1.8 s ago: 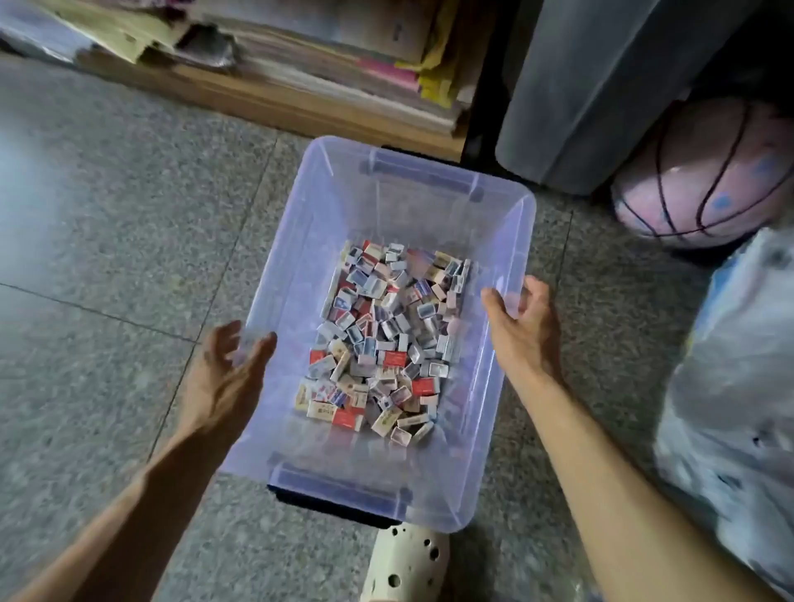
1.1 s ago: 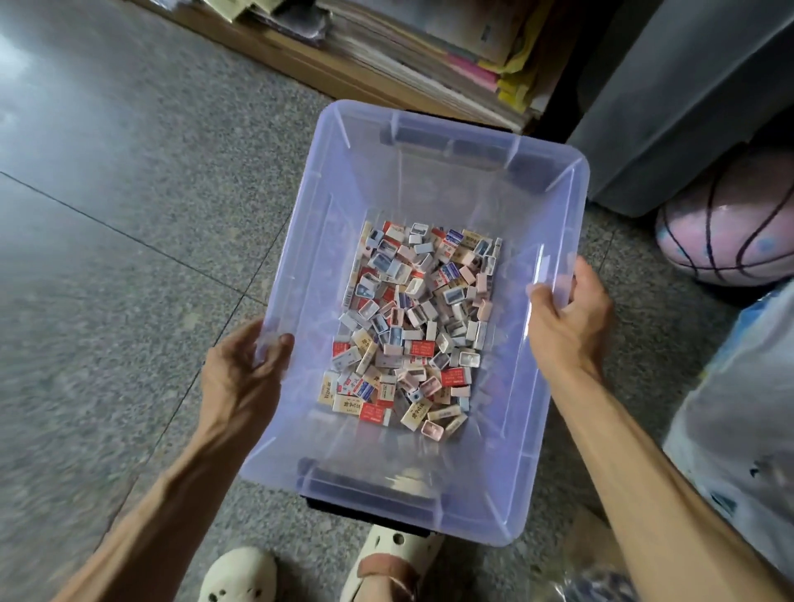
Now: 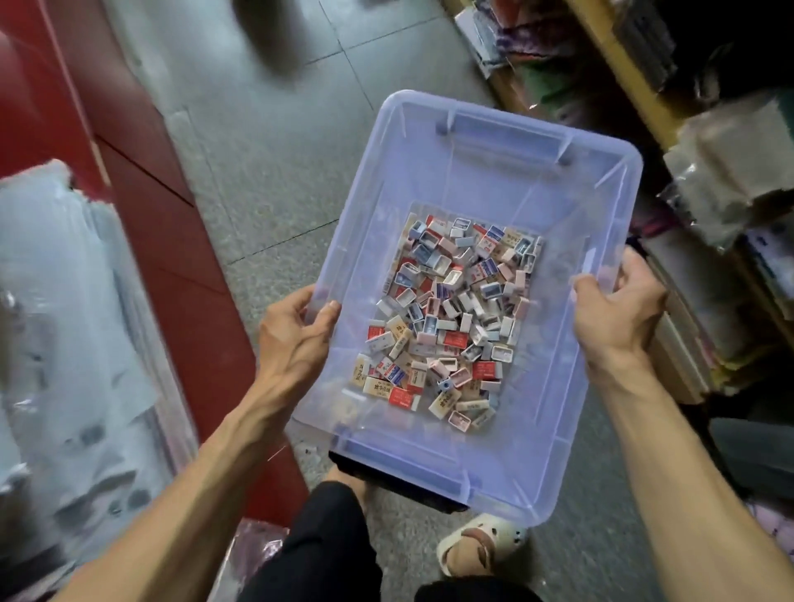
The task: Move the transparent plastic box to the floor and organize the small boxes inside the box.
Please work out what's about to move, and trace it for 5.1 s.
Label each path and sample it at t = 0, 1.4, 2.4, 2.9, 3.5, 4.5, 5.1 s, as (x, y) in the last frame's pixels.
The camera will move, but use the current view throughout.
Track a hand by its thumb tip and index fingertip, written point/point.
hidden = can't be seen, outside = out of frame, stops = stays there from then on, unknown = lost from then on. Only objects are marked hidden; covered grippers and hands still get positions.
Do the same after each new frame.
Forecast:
translucent purple plastic box: (462, 310) outside outside outside outside outside outside
left hand: (339, 299)/(343, 292) outside outside outside outside outside outside
right hand: (585, 278)/(591, 279) outside outside outside outside outside outside

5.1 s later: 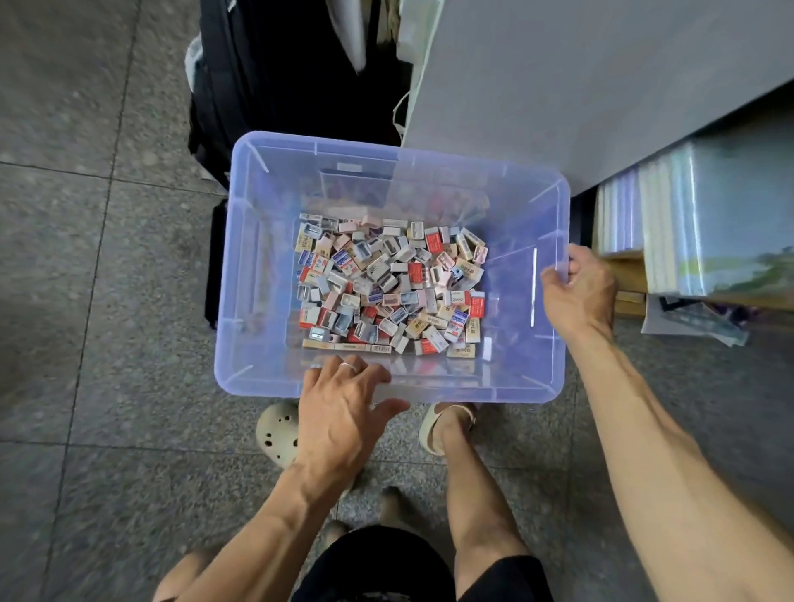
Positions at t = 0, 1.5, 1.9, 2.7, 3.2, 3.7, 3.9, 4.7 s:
translucent purple plastic box: (392, 268) (391, 292) stops
left hand: (407, 410)/(383, 389) (358, 276)/(336, 239) (347, 275)/(334, 260) (348, 296)/(333, 259) (344, 312)/(343, 271) (345, 311)/(352, 279) (354, 333)/(360, 301) (361, 291)/(366, 255)
right hand: (552, 269)/(552, 262) (379, 270)/(384, 232) (403, 270)/(396, 256) (349, 276)/(331, 242) (353, 284)/(360, 258) (401, 291)/(402, 276) (420, 309)/(413, 301) (375, 287)/(387, 273)

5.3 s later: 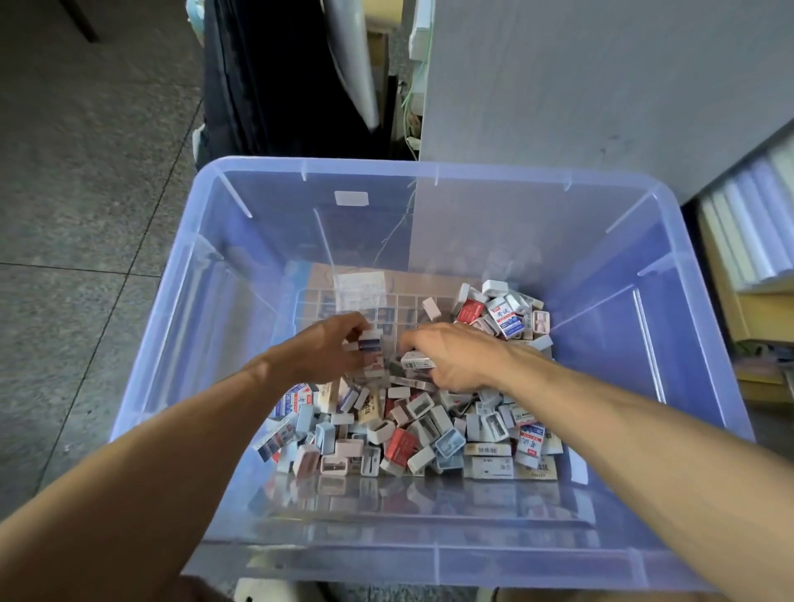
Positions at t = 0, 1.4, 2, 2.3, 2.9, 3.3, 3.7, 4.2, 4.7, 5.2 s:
tan sleeved eraser: hidden (354, 351) (354, 351) (354, 351) (354, 351) (354, 351) (355, 368) (373, 372) (369, 370) (340, 337)
tan sleeved eraser: hidden hidden (347, 313) (347, 313) (338, 309) (332, 307) stops
blue and white eraser: hidden hidden hidden hidden hidden hidden hidden (417, 344) (424, 323) (407, 326)
left hand: (373, 355)/(368, 345) (319, 315)/(322, 294) (341, 329)/(331, 293) (350, 335)/(340, 291) (367, 331)/(354, 301) (375, 332)/(370, 314) (358, 380)/(370, 361) (380, 374)/(375, 370) (369, 380)/(371, 365) (352, 343)/(350, 331)
right hand: (443, 369)/(390, 343) (395, 315)/(402, 301) (406, 314)/(414, 312) (402, 329)/(406, 308) (388, 324)/(383, 315) (417, 353)/(407, 350) (418, 389)/(408, 357) (416, 353)/(417, 338) (423, 318)/(438, 291) (418, 301)/(430, 297)

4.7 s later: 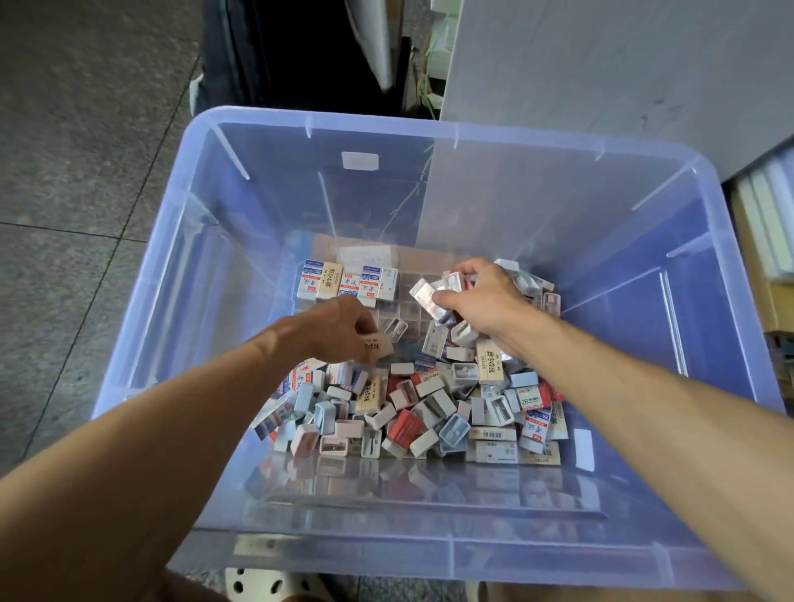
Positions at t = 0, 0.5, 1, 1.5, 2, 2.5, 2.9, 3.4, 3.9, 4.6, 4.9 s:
tan sleeved eraser: (376, 346) (347, 310) (365, 300) (369, 348) (303, 348) (288, 297) (284, 317) (285, 330) (286, 322) stops
red sleeved eraser: hidden (454, 277) (428, 304) (442, 365) (426, 298) (412, 325) (406, 284) (307, 281) (299, 276) stops
blue and white eraser: (431, 302) (413, 304) (411, 309) (410, 314) (410, 314) (410, 314) (410, 314) hidden hidden (407, 305) (409, 310)
left hand: (372, 357)/(375, 342) (356, 318)/(354, 306) (379, 317)/(381, 313) (370, 346)/(360, 336) (326, 342)/(317, 333) (328, 304)/(321, 297) (326, 326)/(317, 321) (318, 336)/(320, 338) (319, 331)/(320, 329) (324, 330)/(324, 330) (329, 324)/(328, 324)
right hand: (431, 296)/(447, 269) (426, 278)/(439, 274) (409, 312)/(412, 300) (426, 384)/(422, 368) (408, 286)/(409, 294) (413, 330)/(407, 317) (399, 274)/(410, 268) (319, 271)/(325, 279) (328, 290)/(343, 284) (402, 318)/(400, 270) (426, 327)/(408, 283)

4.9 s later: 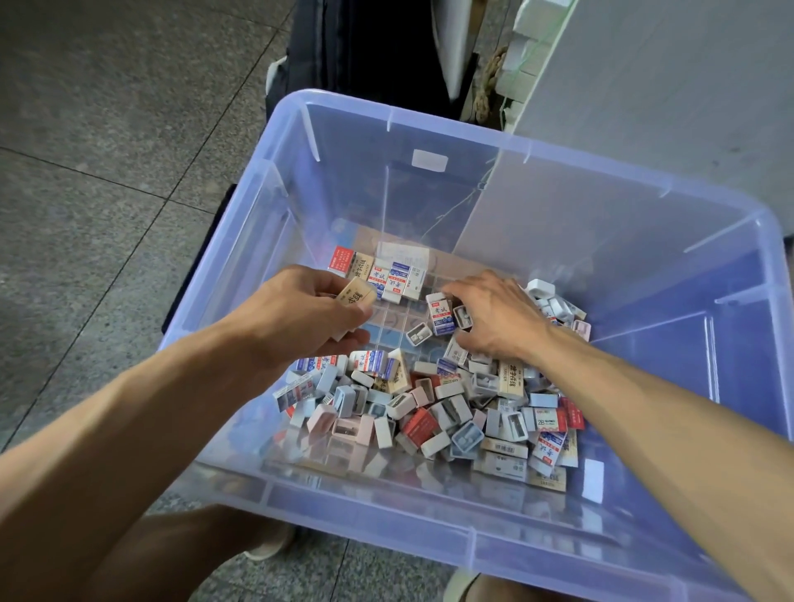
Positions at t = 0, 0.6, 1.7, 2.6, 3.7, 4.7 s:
tan sleeved eraser: (355, 297) (356, 291) (352, 306) (367, 301) (450, 308) hidden
tan sleeved eraser: (360, 266) (360, 266) (360, 266) hidden hidden (375, 281)
white sleeved eraser: (414, 283) hidden (372, 276) (360, 259) stops
blue and white eraser: (439, 313) (423, 287) hidden hidden (430, 289) hidden
blue and white eraser: (376, 364) (376, 364) (376, 364) (376, 364) (384, 360) (364, 331)
left hand: (371, 310)/(368, 310) (373, 304)/(370, 305) (348, 316)/(355, 322) (368, 310)/(362, 308) (372, 370)/(392, 350) (367, 348)/(358, 340)
right hand: (453, 333)/(442, 287) (416, 302)/(436, 277) (378, 270)/(379, 276) (395, 330)/(385, 269) (441, 336)/(451, 284) (376, 299)/(396, 277)

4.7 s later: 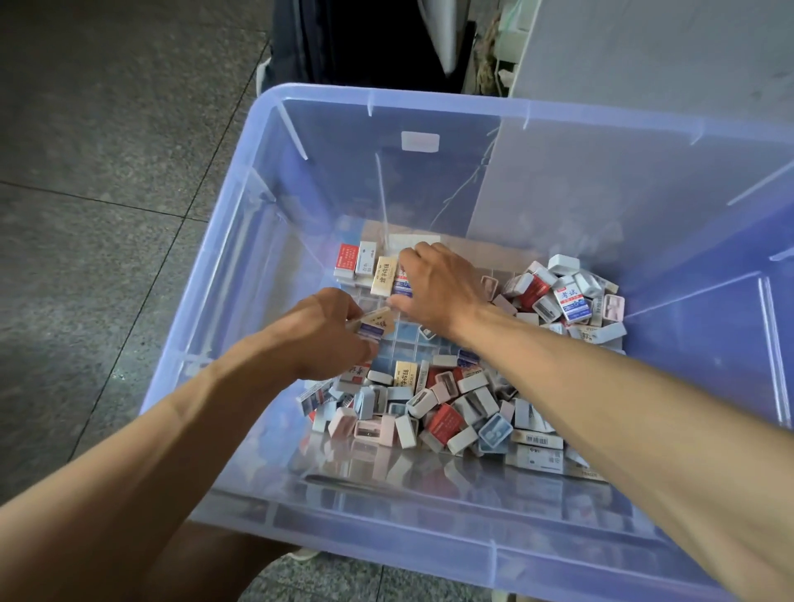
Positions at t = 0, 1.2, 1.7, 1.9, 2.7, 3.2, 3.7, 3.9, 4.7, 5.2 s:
tan sleeved eraser: (385, 276) (381, 260) stops
blue and white eraser: (372, 329) (388, 320) (403, 301) (422, 310) (443, 276) stops
white eraser with red print: hidden (373, 355) (391, 345) (393, 350) (398, 335) (397, 333) (401, 328) stops
red and white eraser: hidden hidden hidden hidden hidden (529, 292) (518, 298) (514, 300) (461, 299) (464, 281)
left hand: (379, 346)/(370, 339) (380, 331)/(393, 315) (393, 318)/(407, 308) (398, 324)/(406, 320) (404, 309)/(404, 308) (402, 305)/(403, 308) (404, 305)/(404, 306) (406, 300)/(407, 302) stops
right hand: (389, 294)/(407, 268) (432, 267)/(440, 275) (408, 294)/(411, 304) (427, 302)/(428, 307) (484, 329)/(488, 298) (452, 366)/(434, 340) (529, 298)/(514, 277) (538, 290)/(520, 281) (493, 274)/(482, 282) (458, 281)/(466, 281)

